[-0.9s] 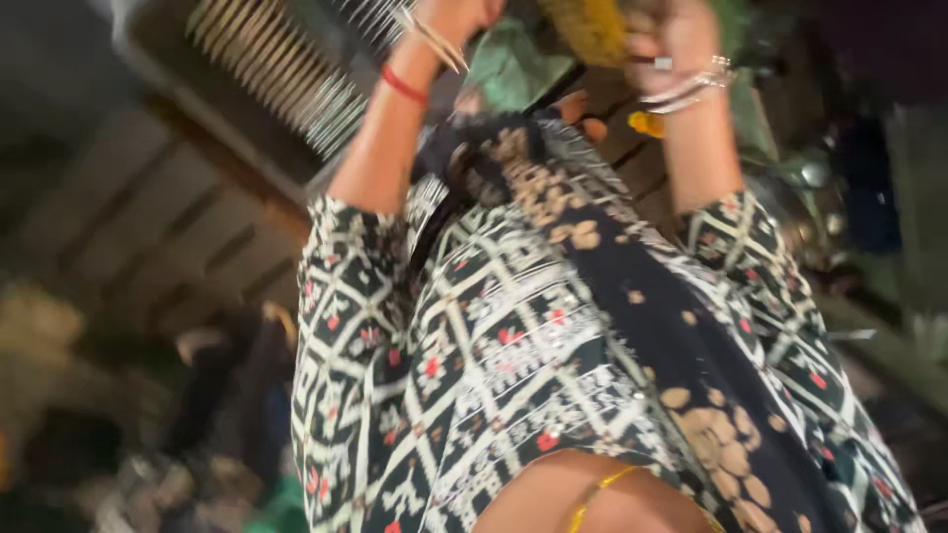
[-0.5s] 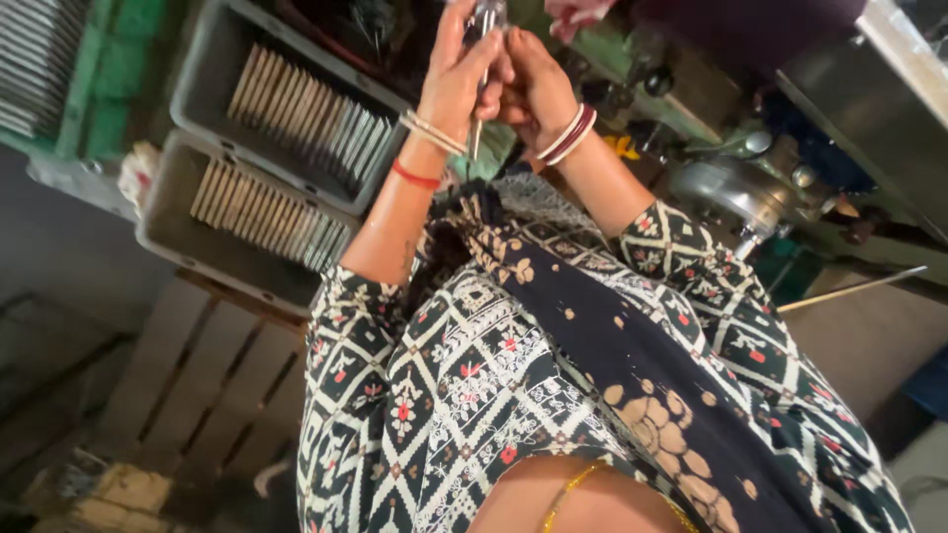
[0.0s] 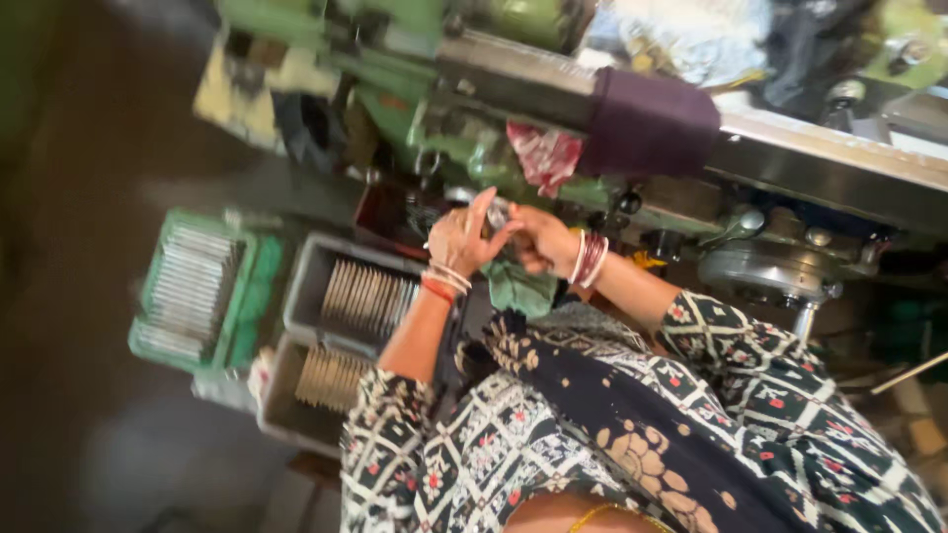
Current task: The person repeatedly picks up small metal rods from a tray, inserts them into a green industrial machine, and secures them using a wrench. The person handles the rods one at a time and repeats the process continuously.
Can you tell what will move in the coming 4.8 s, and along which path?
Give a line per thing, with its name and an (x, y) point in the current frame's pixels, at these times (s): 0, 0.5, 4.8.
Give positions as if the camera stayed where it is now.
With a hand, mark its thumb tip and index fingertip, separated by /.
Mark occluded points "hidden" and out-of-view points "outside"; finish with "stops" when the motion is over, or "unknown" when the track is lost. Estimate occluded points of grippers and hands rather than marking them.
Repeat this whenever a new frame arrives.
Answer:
small metal rod: (496, 219) (561, 245) hidden
round metal clamp collar: (499, 213) (565, 244) hidden
left hand: (513, 218)/(490, 196) (573, 240)/(546, 241) unknown
right hand: (511, 207)/(520, 231) (587, 230)/(575, 252) outside

